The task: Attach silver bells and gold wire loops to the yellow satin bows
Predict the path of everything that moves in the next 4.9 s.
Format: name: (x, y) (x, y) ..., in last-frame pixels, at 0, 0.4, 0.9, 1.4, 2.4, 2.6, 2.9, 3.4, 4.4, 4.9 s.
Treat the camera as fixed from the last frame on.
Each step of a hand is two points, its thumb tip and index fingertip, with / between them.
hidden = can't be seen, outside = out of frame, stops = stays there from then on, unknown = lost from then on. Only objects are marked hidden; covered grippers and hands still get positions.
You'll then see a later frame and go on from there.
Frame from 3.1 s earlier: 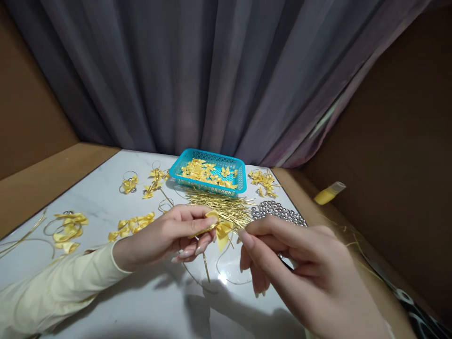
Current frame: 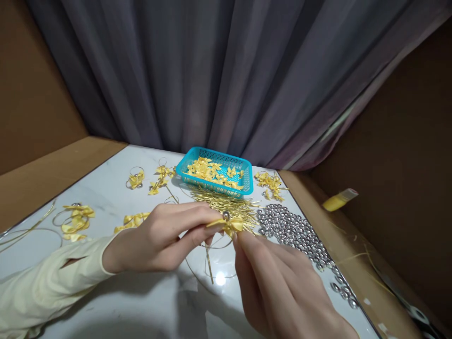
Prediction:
yellow satin bow with silver bell and gold loop: (228, 225) (230, 240) (228, 252) (230, 225) (227, 234) (228, 237) (226, 239) (223, 241) (222, 246) (220, 245)
left hand: (209, 228)/(228, 233) (205, 241)/(225, 250) (199, 243)/(218, 261) (211, 230)/(223, 234) (217, 234)/(223, 245) (217, 236)/(222, 247) (215, 236)/(218, 248) (212, 238)/(208, 252) (213, 237)/(207, 255) (215, 239)/(202, 259)
right hand: (247, 252)/(232, 237) (251, 260)/(254, 287) (252, 265)/(252, 290) (270, 256)/(264, 271) (247, 243)/(233, 245) (253, 246)/(231, 248) (253, 253)/(226, 249) (251, 254)/(225, 254) (241, 253)/(226, 257) (250, 265)/(224, 259)

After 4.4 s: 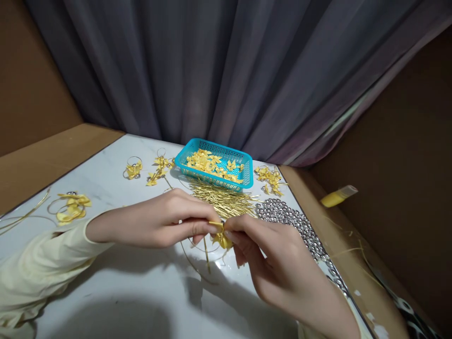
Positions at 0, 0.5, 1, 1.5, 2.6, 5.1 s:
yellow satin bow with silver bell and gold loop: (221, 234) (220, 234) (220, 228) (218, 228) (214, 242) (219, 231)
left hand: (212, 226)/(206, 244) (214, 228)/(200, 247) (215, 225)/(203, 243) (218, 225)/(199, 243) (214, 234)/(195, 249) (218, 219)/(196, 235)
right hand: (241, 242)/(225, 246) (250, 254)/(223, 248) (248, 248)/(224, 245) (240, 238)/(224, 239) (236, 240)/(225, 250) (266, 271)/(235, 256)

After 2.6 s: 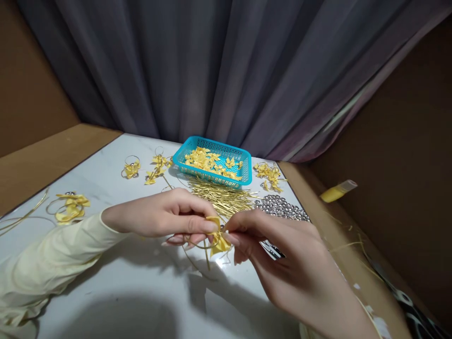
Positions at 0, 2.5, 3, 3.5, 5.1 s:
yellow satin bow with silver bell and gold loop: (218, 236) (223, 225) (223, 225) (223, 224) (220, 233)
thin gold wire strand: hidden (236, 234) (236, 234) (237, 234) (238, 247)
left hand: (217, 228)/(199, 243) (222, 213)/(200, 230) (220, 214)/(198, 231) (221, 212)/(199, 229) (220, 222)/(199, 239)
right hand: (239, 234)/(229, 243) (270, 261)/(239, 247) unknown

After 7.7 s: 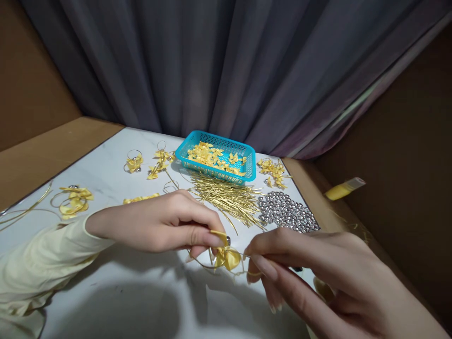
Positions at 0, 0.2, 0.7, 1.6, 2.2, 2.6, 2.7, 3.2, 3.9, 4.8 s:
yellow satin bow with silver bell and gold loop: (226, 253) (226, 253) (224, 261) (225, 263) (229, 242) (227, 245) (227, 244) (228, 238) (226, 241) (224, 242)
thin gold wire strand: (244, 264) (244, 264) (245, 266) (243, 271) (250, 264) (254, 259) (271, 234) hidden hidden hidden
left hand: (221, 241)/(217, 262) (219, 241)/(214, 263) (217, 248)/(214, 271) (220, 247)/(212, 265) (230, 234)/(215, 245) (230, 239)/(212, 251) (230, 237)/(213, 250) (234, 230)/(215, 245) (231, 235)/(217, 247) (232, 234)/(217, 248)
right hand: (260, 263)/(265, 299) (260, 260)/(257, 291) (252, 255)/(252, 283) (244, 249)/(245, 265) (247, 247)/(241, 272) (280, 239)/(268, 255) (302, 203)/(289, 200) (245, 240)/(241, 229) (238, 242)/(231, 250) (233, 238)/(227, 248)

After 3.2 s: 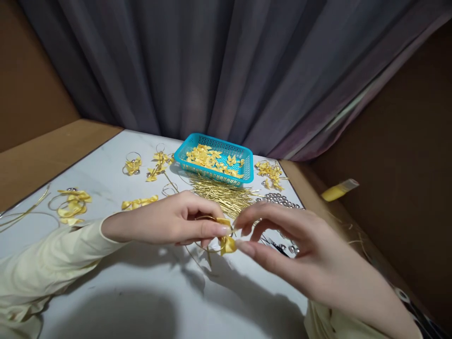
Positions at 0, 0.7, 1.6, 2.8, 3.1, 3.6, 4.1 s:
yellow satin bow with silver bell and gold loop: (226, 239) (224, 242) (222, 244) (224, 242) (223, 247) (222, 265) (230, 234)
left hand: (231, 232)/(214, 246) (229, 236)/(215, 249) (230, 235)/(216, 249) (230, 233)/(211, 246) (230, 237)/(211, 249) (224, 255)/(210, 267) (230, 229)/(213, 246)
right hand: (242, 241)/(239, 230) (236, 243)/(229, 250) (231, 239)/(225, 249) (234, 250)/(233, 235) (232, 253)/(240, 269) (239, 254)/(250, 277) (237, 238)/(239, 248)

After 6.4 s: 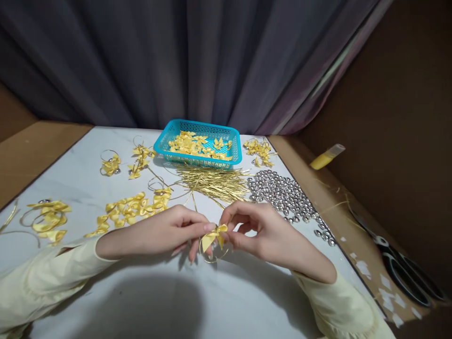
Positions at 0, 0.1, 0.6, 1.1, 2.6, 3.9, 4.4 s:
left hand: (218, 228)/(209, 252) (217, 226)/(208, 252) (216, 227)/(208, 254) (217, 236)/(210, 256) (216, 245)/(212, 248) (220, 239)/(205, 261) (220, 238)/(206, 260)

